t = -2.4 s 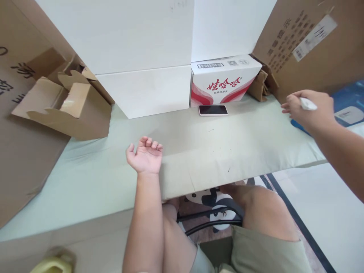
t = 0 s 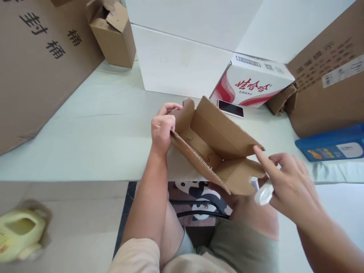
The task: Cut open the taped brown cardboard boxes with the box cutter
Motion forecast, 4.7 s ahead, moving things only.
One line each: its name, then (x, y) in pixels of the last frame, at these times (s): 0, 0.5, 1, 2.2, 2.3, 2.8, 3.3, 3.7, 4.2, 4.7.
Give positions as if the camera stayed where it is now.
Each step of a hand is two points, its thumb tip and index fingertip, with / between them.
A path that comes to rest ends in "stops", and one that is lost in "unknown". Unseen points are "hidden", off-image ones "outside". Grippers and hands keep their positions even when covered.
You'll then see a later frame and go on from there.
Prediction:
white box cutter: (265, 193) (250, 164) (265, 202) (250, 186) (243, 178) (266, 166) (269, 181) (262, 179) (254, 189) (295, 216)
small taped brown cardboard box: (216, 148) (216, 147) (217, 156) (200, 140) (195, 148) (199, 144) (208, 139) stops
left hand: (173, 115)/(165, 129) (177, 107)/(179, 126) (203, 128)/(209, 129) (183, 136)/(180, 149) (185, 140)/(181, 148) (191, 132)/(204, 131) (199, 130)/(210, 128) (199, 130)/(209, 128) (197, 129)/(208, 129) (196, 130)/(207, 127)
right hand: (258, 173)/(248, 148) (242, 149)/(244, 138) (243, 179)/(234, 171) (241, 180)/(218, 153) (237, 171)/(212, 156) (277, 156)/(234, 156) (230, 159)/(234, 162) (229, 156)/(228, 160) (224, 162)/(225, 169) (262, 183)/(260, 181)

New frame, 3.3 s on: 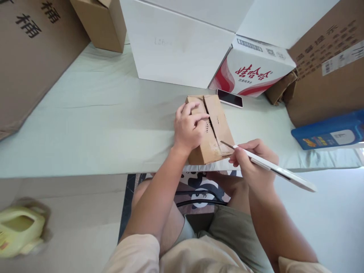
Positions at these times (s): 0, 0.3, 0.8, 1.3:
white box cutter: (270, 167) (263, 166) (255, 176) (295, 198)
right hand: (231, 148)/(235, 151) (230, 145)/(229, 149) (225, 150)/(226, 158) (264, 170)/(260, 168)

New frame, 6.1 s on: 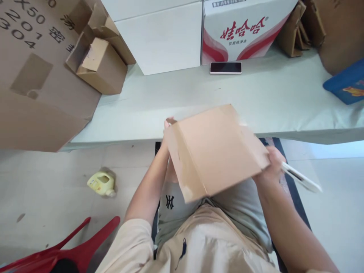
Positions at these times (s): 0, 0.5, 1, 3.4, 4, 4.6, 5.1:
white box cutter: (299, 177) (274, 187) (254, 170) hidden (255, 97) (336, 32) (296, 54)
small taped brown cardboard box: (216, 152) (198, 175) (207, 185) (300, 13) (300, 13) (307, 7) (311, 13)
right hand: (269, 150)/(258, 156) (245, 179)/(249, 161) (235, 167)/(239, 151) unknown

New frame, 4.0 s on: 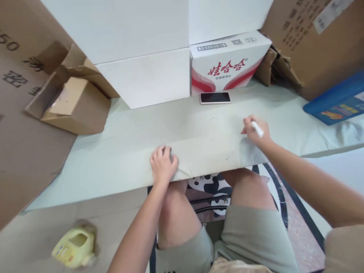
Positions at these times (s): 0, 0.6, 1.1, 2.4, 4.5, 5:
white box cutter: (257, 128) (306, 70) (282, 89) (195, 152) (234, 173) (265, 235)
small taped brown cardboard box: (284, 67) (281, 54) (284, 60) stops
brown cardboard box with torn corrugated patch: (77, 105) (77, 105) (77, 105) (106, 130) (178, 158) (198, 163)
left hand: (172, 156)/(171, 149) (169, 154)/(167, 149) (169, 153)/(168, 149) (88, 141)/(89, 140) (164, 190)/(157, 172) (188, 180)/(191, 175)
right hand: (243, 120)/(243, 125) (290, 72)/(293, 83) (268, 82)/(261, 91) (189, 144)/(186, 146) (218, 165)/(217, 160) (227, 208)/(226, 207)

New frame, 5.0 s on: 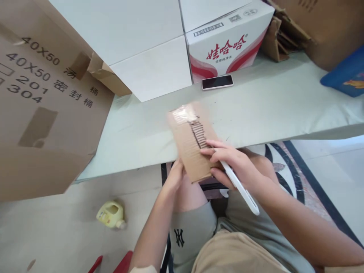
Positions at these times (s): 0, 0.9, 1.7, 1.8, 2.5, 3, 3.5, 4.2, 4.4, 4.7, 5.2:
white box cutter: (239, 187) hidden (216, 127) (215, 127) (218, 130) (216, 129) (220, 127) (218, 128) (219, 128) (214, 126) (226, 122)
brown cardboard box with torn corrugated patch: (195, 141) (208, 150) stops
left hand: (186, 156)/(191, 154) (190, 126)/(187, 123) stops

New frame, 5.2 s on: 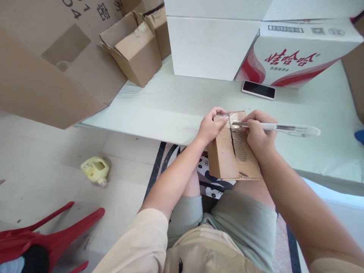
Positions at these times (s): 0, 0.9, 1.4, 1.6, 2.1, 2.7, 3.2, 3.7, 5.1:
white box cutter: (279, 128) (267, 130) (260, 129) (261, 126) (266, 130) (264, 129) (262, 130) (258, 127) (257, 135)
right hand: (245, 123)/(242, 127) (241, 122)/(239, 124) (235, 122)/(236, 123) (236, 125)/(238, 128) (239, 125)/(239, 127) (240, 121)/(240, 124) (239, 121)/(239, 124) (235, 119)/(235, 122) (243, 118)/(240, 117)

